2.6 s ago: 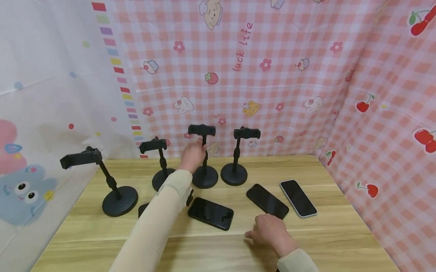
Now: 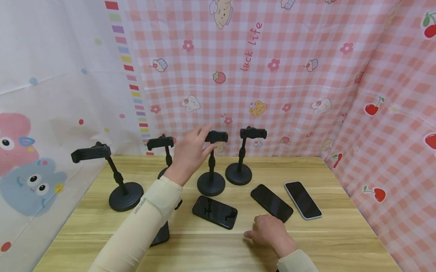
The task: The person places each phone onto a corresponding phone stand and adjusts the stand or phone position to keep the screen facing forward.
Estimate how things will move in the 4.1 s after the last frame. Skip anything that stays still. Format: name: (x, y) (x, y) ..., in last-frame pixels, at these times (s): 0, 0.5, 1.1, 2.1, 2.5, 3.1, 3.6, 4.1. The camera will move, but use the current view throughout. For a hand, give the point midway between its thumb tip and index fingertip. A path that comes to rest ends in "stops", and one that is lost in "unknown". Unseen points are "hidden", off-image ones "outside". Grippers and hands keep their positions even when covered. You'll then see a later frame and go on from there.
left hand: (215, 135) (216, 136) (215, 135) (201, 146) (199, 156) (199, 153) (209, 137) (208, 138)
right hand: (249, 228) (249, 229) (248, 229) (245, 224) (244, 222) (237, 216) (230, 214) (222, 214)

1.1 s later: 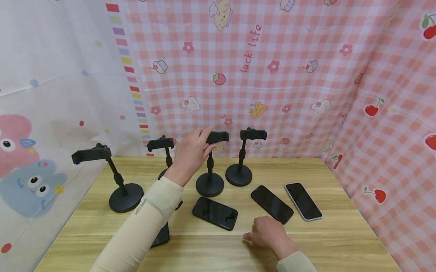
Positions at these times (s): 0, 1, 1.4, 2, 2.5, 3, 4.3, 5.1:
left hand: (215, 136) (201, 147) (199, 157) (199, 154) (209, 138) stops
right hand: (248, 230) (245, 226) (244, 223) (237, 217) (230, 215) (222, 215) (220, 218) (224, 225)

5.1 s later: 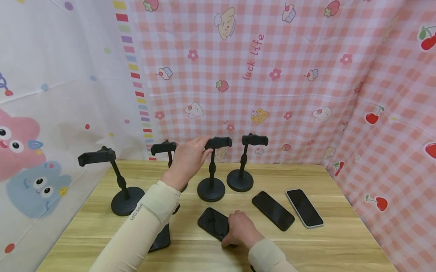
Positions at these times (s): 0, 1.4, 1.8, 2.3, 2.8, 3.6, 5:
black smartphone: (218, 225) (225, 216) (226, 208) (229, 199) (232, 190) (236, 180) (223, 159)
right hand: (225, 230) (231, 222) (232, 215) (234, 207) (235, 198) (237, 188) (223, 167)

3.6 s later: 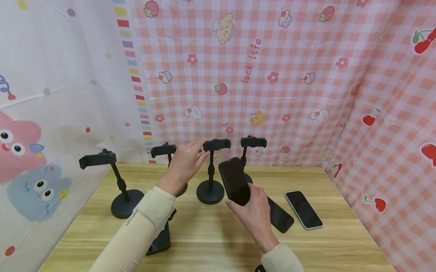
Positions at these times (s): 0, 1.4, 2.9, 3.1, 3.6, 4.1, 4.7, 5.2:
black smartphone: (235, 181) (222, 160) (220, 146) stops
right hand: (236, 189) (222, 169) (217, 156) (217, 156) (222, 154) (220, 154) (223, 151) (225, 142)

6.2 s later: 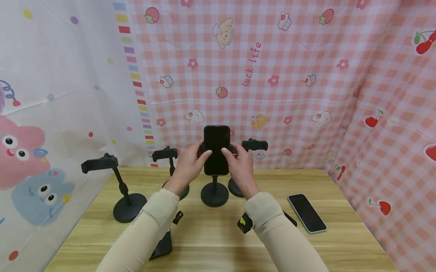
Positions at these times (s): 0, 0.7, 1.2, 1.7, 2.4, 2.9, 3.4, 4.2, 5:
left hand: (209, 146) (207, 144) (207, 143) (207, 143) (207, 144) (205, 146) (204, 155) (205, 175) (198, 215)
right hand: (223, 146) (221, 144) (221, 144) (221, 144) (221, 144) (221, 147) (222, 155) (234, 170) (262, 152)

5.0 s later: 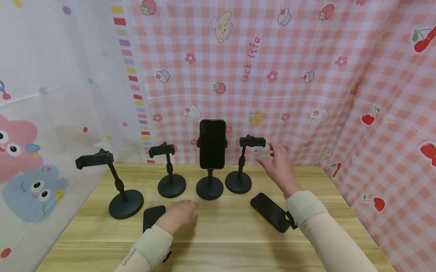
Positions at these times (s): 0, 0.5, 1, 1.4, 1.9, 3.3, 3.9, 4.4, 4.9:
black phone stand: (242, 161) (242, 161) (247, 161) (249, 165) stops
left hand: (196, 212) (198, 214) (199, 215) (200, 216) (203, 217) (205, 220) stops
right hand: (259, 149) (245, 142) (249, 142) (249, 144) (251, 147) (255, 145) (264, 146) (271, 159) (274, 178)

